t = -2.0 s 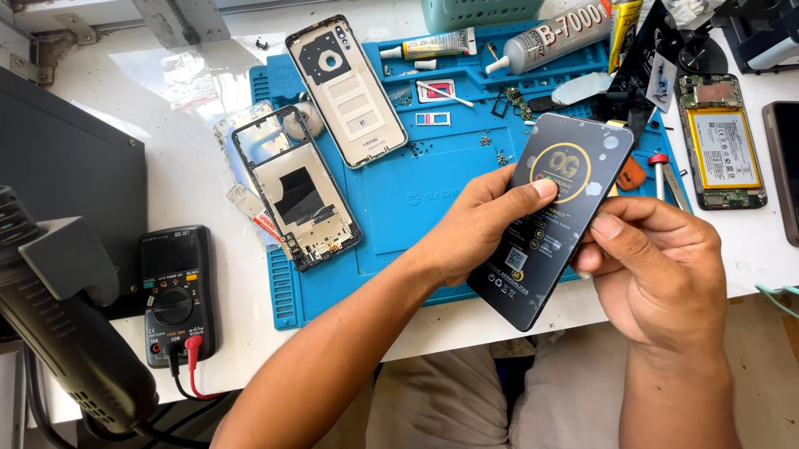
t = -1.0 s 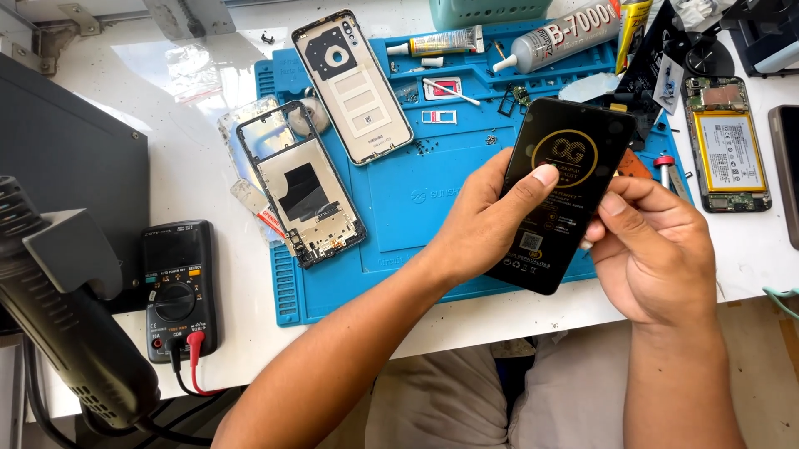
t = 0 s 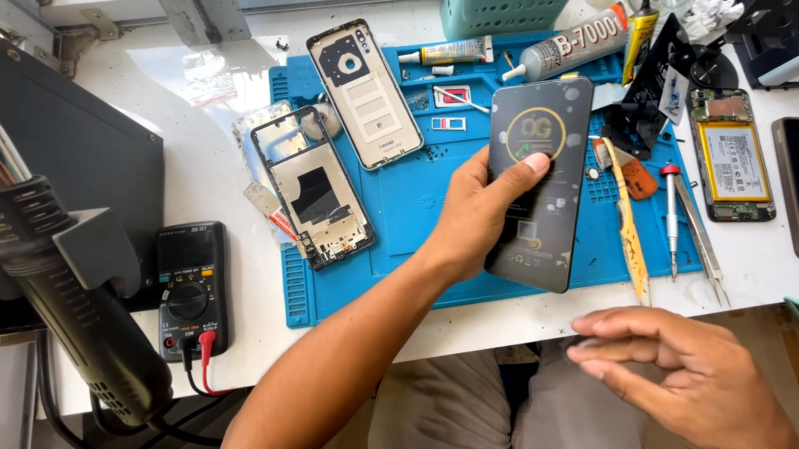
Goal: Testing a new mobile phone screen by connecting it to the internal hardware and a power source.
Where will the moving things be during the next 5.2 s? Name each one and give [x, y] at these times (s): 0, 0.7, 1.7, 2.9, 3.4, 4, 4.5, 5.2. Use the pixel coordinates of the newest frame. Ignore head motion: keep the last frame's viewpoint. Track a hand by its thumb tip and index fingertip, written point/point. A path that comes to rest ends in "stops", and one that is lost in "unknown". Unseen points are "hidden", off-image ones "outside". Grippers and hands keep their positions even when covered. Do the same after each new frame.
black phone with new screen: [538, 186] [531, 231] [534, 244] [526, 212] [526, 212] [531, 236] stops
left hand: [540, 160]/[545, 152] [554, 194]/[551, 180] [559, 209]/[555, 187] [554, 177]/[537, 154] [553, 179]/[533, 155] [554, 202]/[556, 174] [558, 206]/[555, 171] [562, 207]/[557, 177]
right hand: [591, 371]/[591, 331] [543, 293]/[549, 256] [588, 247]/[575, 245] [533, 286]/[543, 221] [576, 226]/[557, 203] [583, 243]/[561, 244] stops

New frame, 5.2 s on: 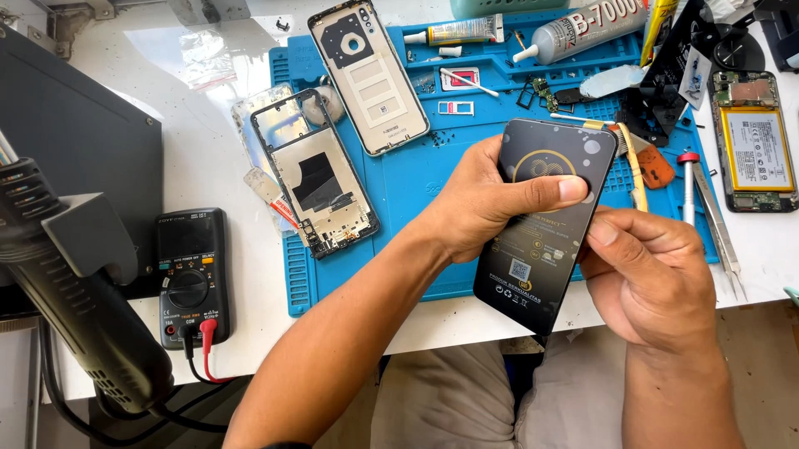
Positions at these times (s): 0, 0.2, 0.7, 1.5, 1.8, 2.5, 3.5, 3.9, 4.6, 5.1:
black phone with new screen: [544, 224] [544, 227] [544, 227] [544, 228] [544, 227] [547, 216] [544, 200] [544, 223] stops
left hand: [577, 191]/[571, 160] [580, 198]/[572, 166] [580, 196]/[571, 164] [579, 195]/[571, 160] [580, 192]/[570, 163] [580, 186]/[565, 156] [568, 159]/[558, 140] [567, 173]/[570, 157] [569, 173]/[565, 148] [571, 172]/[563, 152]
right hand: [597, 231]/[573, 225] [596, 235]/[576, 234] [597, 235]/[572, 231] [596, 233]/[570, 230] [597, 233]/[569, 230] [601, 220]/[585, 227] [599, 204]/[580, 213] [597, 230]/[570, 220] stops

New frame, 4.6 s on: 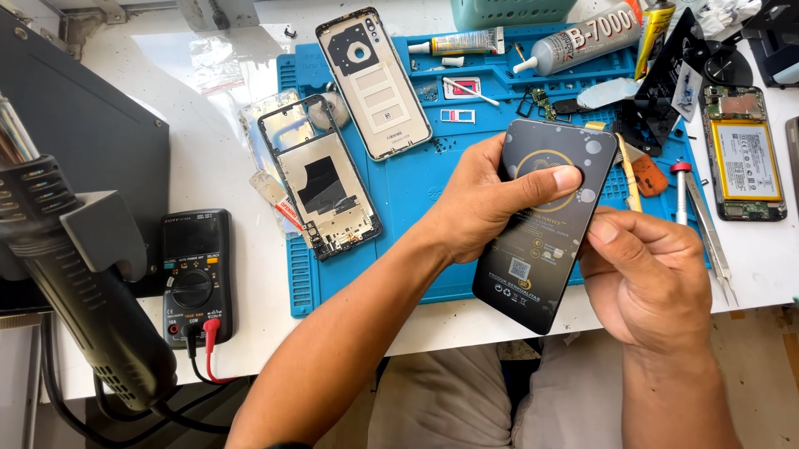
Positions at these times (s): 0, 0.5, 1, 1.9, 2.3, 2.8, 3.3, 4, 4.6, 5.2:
black phone with new screen: [544, 226] [545, 226] [548, 220] [543, 203] [542, 201] [522, 189] [526, 198] [511, 175] [518, 184] [532, 194]
left hand: [569, 177]/[564, 154] [571, 177]/[562, 158] [575, 175]/[564, 155] [568, 162]/[557, 143] [567, 160]/[556, 141] [534, 116]/[526, 91] [537, 119]/[538, 114] [465, 119]/[572, 107] [461, 114]/[595, 128] [502, 125]/[601, 142]
right hand: [600, 229]/[571, 221] [599, 231]/[572, 224] [604, 222]/[580, 229] [586, 200]/[581, 212] [588, 193]/[577, 209] [535, 245]/[528, 214] [539, 251]/[534, 222] [491, 259]/[519, 219] [498, 262]/[546, 201] [503, 232]/[561, 163]

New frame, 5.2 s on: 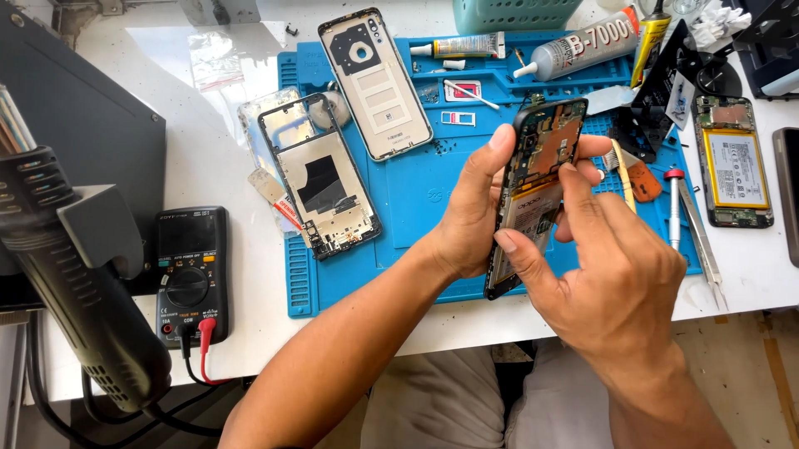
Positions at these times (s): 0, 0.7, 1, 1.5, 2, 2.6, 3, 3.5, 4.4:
black phone with new screen: [534, 196] [531, 199] [532, 201] [534, 201] [531, 205] [530, 204] [542, 203] [517, 247] [544, 220]
left hand: [507, 127]/[603, 147] [509, 128]/[596, 146] [503, 130]/[604, 151] [518, 138]/[608, 150] [517, 138]/[592, 156] [520, 135]/[567, 140] [552, 182]/[557, 154] [505, 241]/[529, 203] [571, 202]/[562, 174]
right hand: [505, 234]/[563, 166] [523, 246]/[538, 187] [553, 236]/[562, 185] [545, 229]/[556, 182] [538, 228]/[541, 187] [516, 253]/[544, 180] [549, 256]/[562, 212] [518, 299]/[530, 251] [598, 222]/[581, 215]

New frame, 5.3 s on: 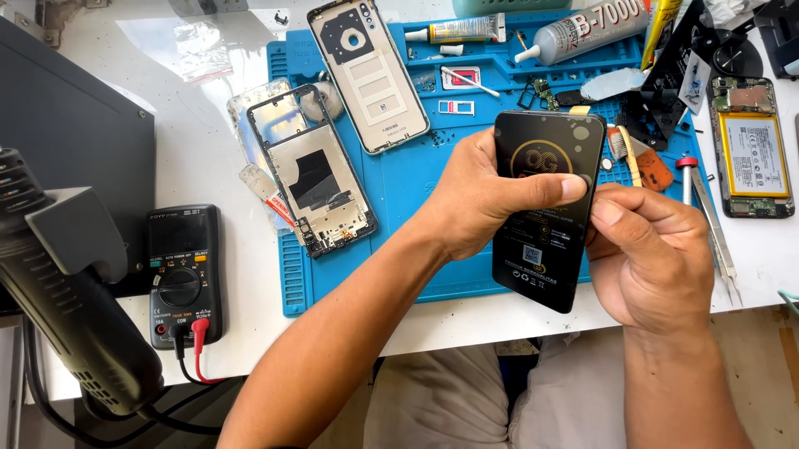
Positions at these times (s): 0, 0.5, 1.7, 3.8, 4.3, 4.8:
black phone with new screen: [547, 211] [546, 198] [543, 197] [494, 152] [489, 153] [489, 158]
lilac charging cable: hidden hidden hidden hidden [670, 387] [567, 251]
left hand: [578, 189]/[568, 152] [582, 174]/[561, 147] [571, 163]/[555, 142] [427, 75]/[502, 88] [421, 76]/[490, 90] [433, 82]/[494, 98]
right hand: [604, 211]/[587, 202] [601, 190]/[586, 192] [597, 190]/[587, 188] unknown

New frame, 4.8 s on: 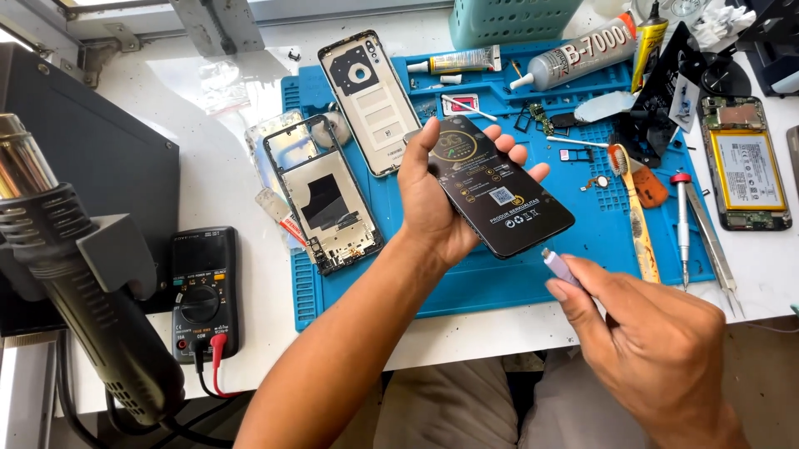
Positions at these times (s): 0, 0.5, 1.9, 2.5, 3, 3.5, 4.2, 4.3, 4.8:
black phone with new screen: [489, 185] [488, 182] [500, 185] [502, 179] [505, 186] [514, 184] stops
lilac charging cable: [564, 272] [569, 278] [539, 325] [537, 317] [541, 323] [538, 322] stops
left hand: [435, 116]/[492, 129] [436, 116]/[491, 125] [479, 132]/[557, 124] [512, 133]/[505, 130] [516, 136]/[506, 136] [472, 131]/[516, 121] stops
right hand: [555, 286]/[563, 260] [561, 275]/[565, 268] [535, 252]/[524, 230] [531, 241]/[525, 216] stops

